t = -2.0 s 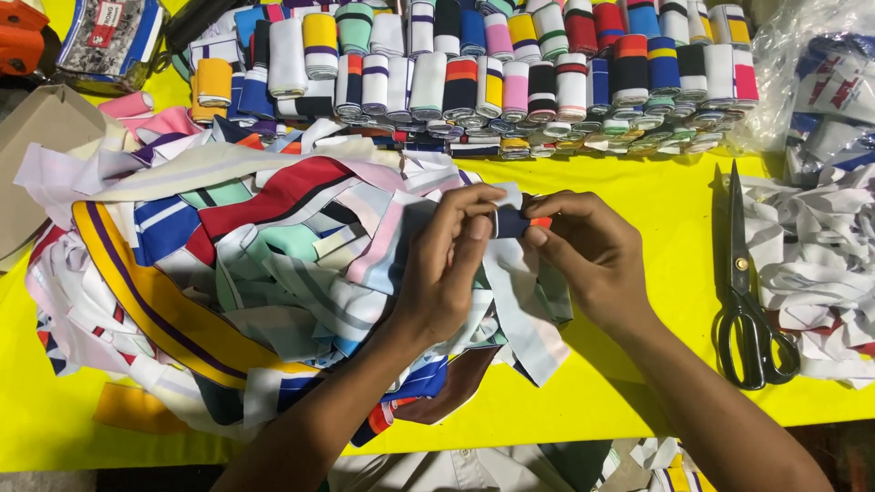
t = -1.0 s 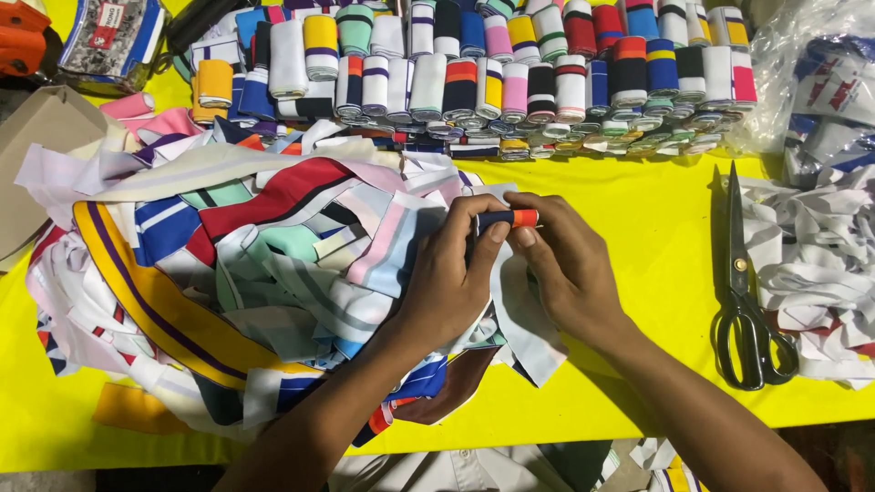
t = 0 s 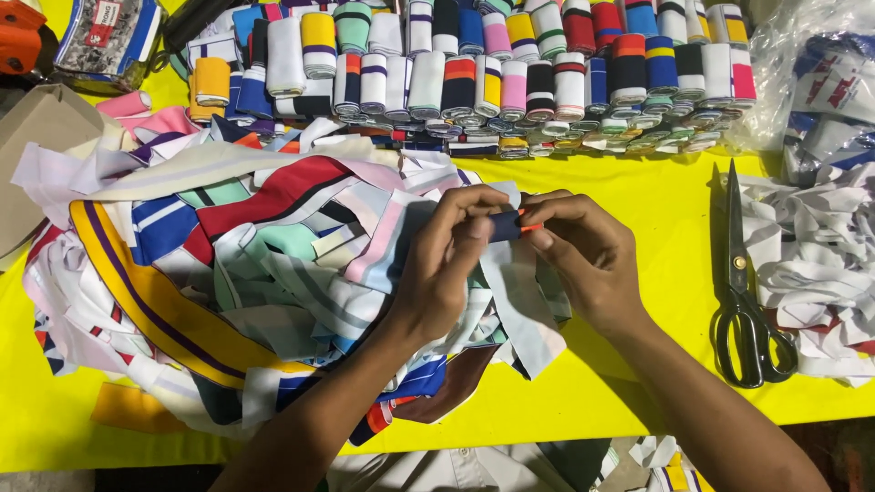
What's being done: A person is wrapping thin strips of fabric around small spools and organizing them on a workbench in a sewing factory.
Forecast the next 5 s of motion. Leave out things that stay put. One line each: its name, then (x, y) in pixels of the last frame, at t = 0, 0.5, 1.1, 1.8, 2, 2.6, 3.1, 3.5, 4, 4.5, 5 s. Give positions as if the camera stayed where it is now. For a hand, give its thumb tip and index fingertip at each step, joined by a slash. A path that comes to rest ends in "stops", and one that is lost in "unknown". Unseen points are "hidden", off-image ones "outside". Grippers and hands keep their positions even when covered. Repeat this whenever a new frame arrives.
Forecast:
left hand: (480, 220)/(505, 199) (512, 226)/(512, 213) (509, 225)/(513, 213) (483, 228)/(511, 214) (485, 225)/(508, 192) (506, 230)/(512, 218) (502, 230)/(514, 215) (498, 226)/(520, 205) (498, 223)/(502, 206) (506, 228)/(513, 215) (504, 232)/(509, 214)
right hand: (539, 234)/(530, 216) (528, 233)/(524, 203) (529, 230)/(520, 200) (541, 237)/(534, 219) (545, 245)/(528, 227) (534, 238)/(527, 213) (533, 241)/(526, 210) (542, 233)/(537, 209) (533, 232)/(533, 175) (533, 232)/(528, 194) (528, 241)/(522, 214)

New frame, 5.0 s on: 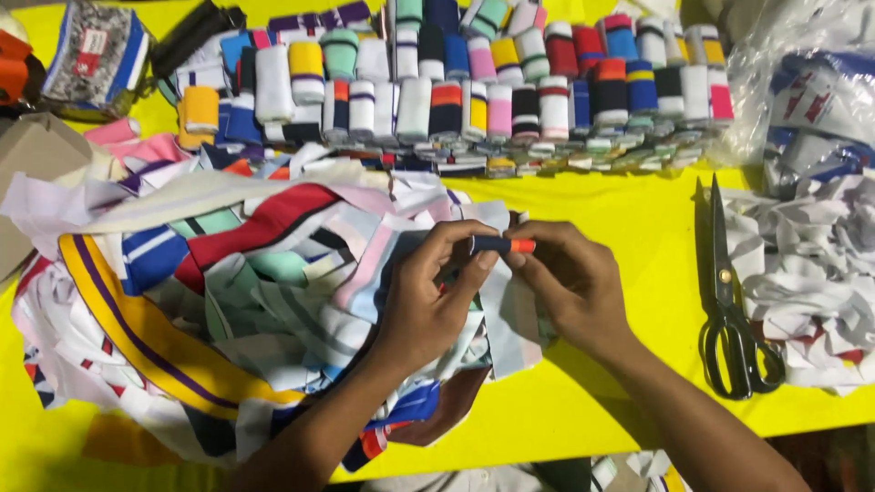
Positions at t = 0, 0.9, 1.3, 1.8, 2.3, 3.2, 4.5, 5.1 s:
navy and orange fabric roll: (502, 245) (502, 252) (476, 250) (491, 233) (479, 240) stops
left hand: (490, 254)/(496, 234) (497, 272)/(503, 239) (463, 258)/(470, 243) (454, 251)/(486, 236) (469, 249)/(472, 231) (467, 252)/(476, 237) stops
right hand: (516, 258)/(509, 233) (520, 256)/(511, 233) (499, 257)/(490, 234) (516, 253)/(512, 234) (497, 254)/(488, 224) (503, 254)/(490, 226) (506, 252)/(491, 230) (499, 258)/(488, 229)

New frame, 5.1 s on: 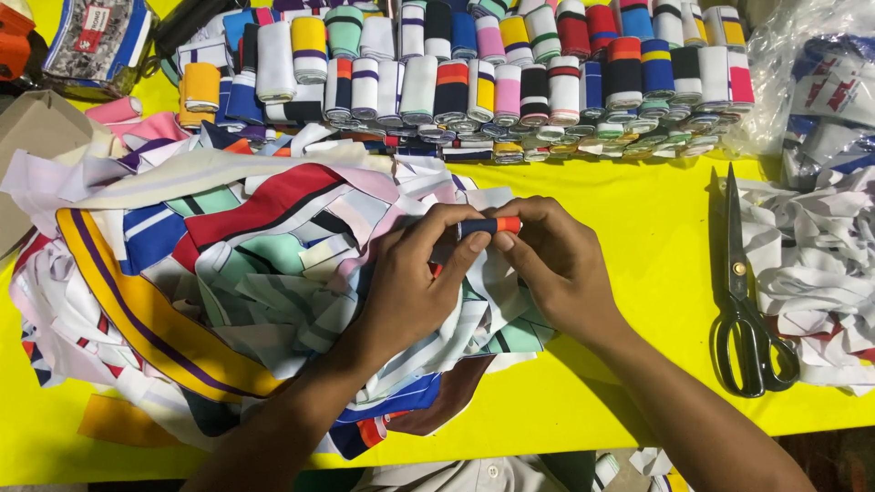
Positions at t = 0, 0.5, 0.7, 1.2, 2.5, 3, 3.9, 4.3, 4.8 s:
left hand: (476, 233)/(482, 220) (473, 237)/(481, 217) (478, 247)/(481, 210) (477, 238)/(472, 206) (454, 232)/(456, 192) (480, 232)/(482, 215) (487, 248)/(473, 201) (468, 238)/(470, 219) (457, 236)/(460, 199)

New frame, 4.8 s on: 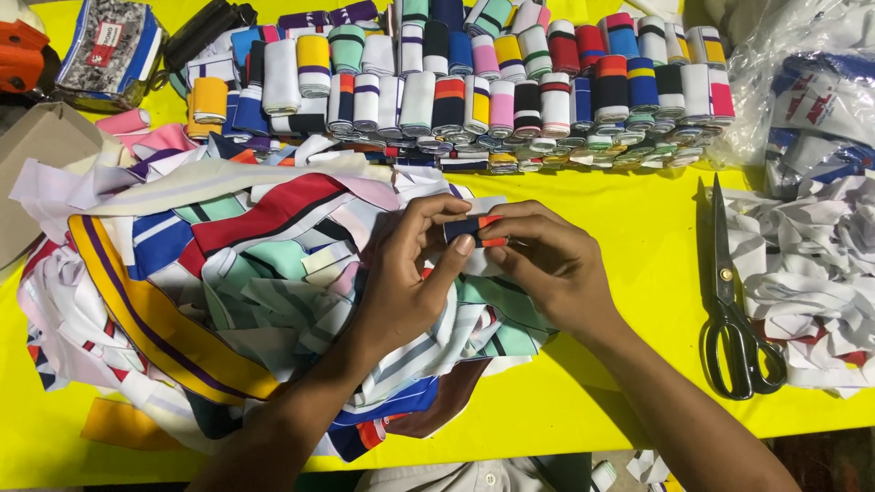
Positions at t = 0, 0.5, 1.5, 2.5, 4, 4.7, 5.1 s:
navy and orange fabric roll: (473, 231) (481, 229) (475, 232) (488, 230) (579, 89) stops
white fabric strip with pale grey stripe: hidden hidden hidden hidden hidden (473, 229) (471, 257)
left hand: (456, 239)/(458, 205) (469, 243)/(470, 220) (469, 239)/(466, 210) (482, 246)/(481, 225) (541, 186)/(558, 154) (451, 213)/(451, 214) (442, 234)/(452, 226)
right hand: (494, 258)/(483, 230) (500, 245)/(490, 210) (497, 248)/(486, 215) (505, 245)/(506, 200) (587, 70)/(570, 65) (492, 261)/(488, 250) (496, 260)/(479, 259)

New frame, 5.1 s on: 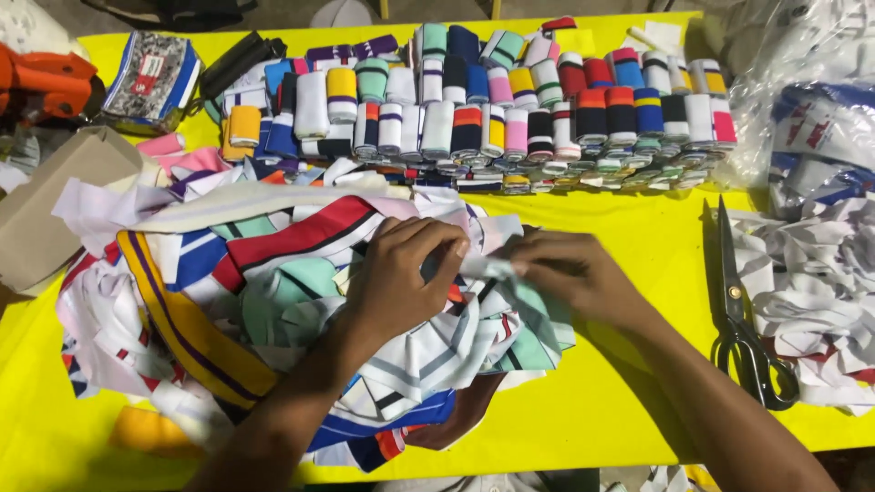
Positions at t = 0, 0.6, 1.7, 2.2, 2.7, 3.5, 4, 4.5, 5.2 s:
white fabric strip with pale grey stripe: (489, 268) (511, 262) (483, 266) (572, 247) (511, 237) (513, 258) (474, 276) (453, 270) (489, 276)
mint green fabric strip with black stripe: (530, 312) (569, 287) (559, 297) (579, 302) (545, 305) (549, 355) stops
left hand: (463, 246)/(472, 239) (475, 271)/(476, 270) (405, 216)/(410, 212) (517, 356)/(512, 274) (512, 360)/(517, 325) (475, 283)/(465, 307) (457, 251)/(462, 193) (412, 215)/(422, 185) (467, 258)/(473, 251)
right hand: (513, 271)/(497, 270) (580, 235)/(562, 261) (580, 249)/(545, 253) (679, 246)/(637, 214) (574, 234)/(563, 195) (535, 277)/(507, 221) (494, 328)/(479, 235) (505, 328)/(489, 335) (514, 290)/(499, 264)

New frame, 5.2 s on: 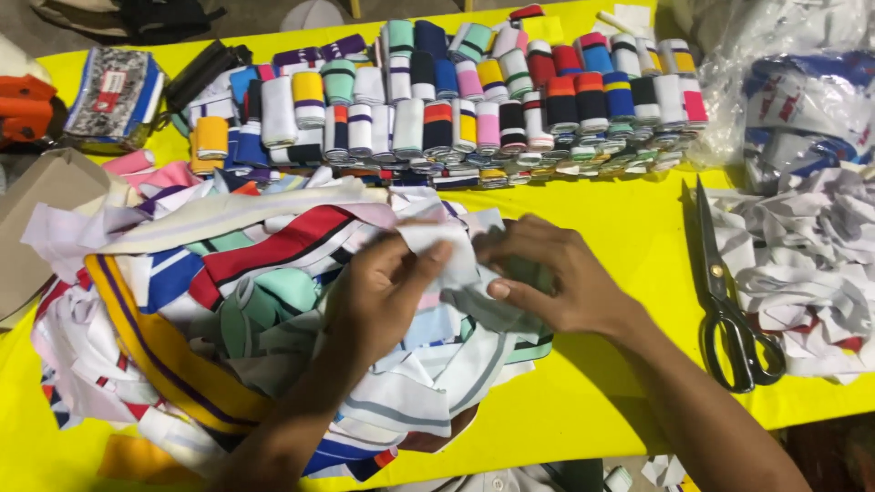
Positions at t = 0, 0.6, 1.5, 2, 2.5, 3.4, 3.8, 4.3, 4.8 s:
left hand: (438, 257)/(446, 249) (470, 270)/(475, 239) (451, 258)/(460, 248) (454, 263)/(456, 255) (445, 262)/(461, 253) (456, 274)/(458, 264) (455, 264)/(458, 254) (441, 267)/(456, 264) (458, 268)/(459, 258)
right hand: (488, 286)/(473, 261) (488, 265)/(472, 248) (505, 270)/(476, 227) (487, 267)/(473, 245) (497, 266)/(479, 245) (502, 272)/(482, 262) (481, 274)/(468, 233) (486, 268)/(471, 253) (477, 278)/(465, 252)

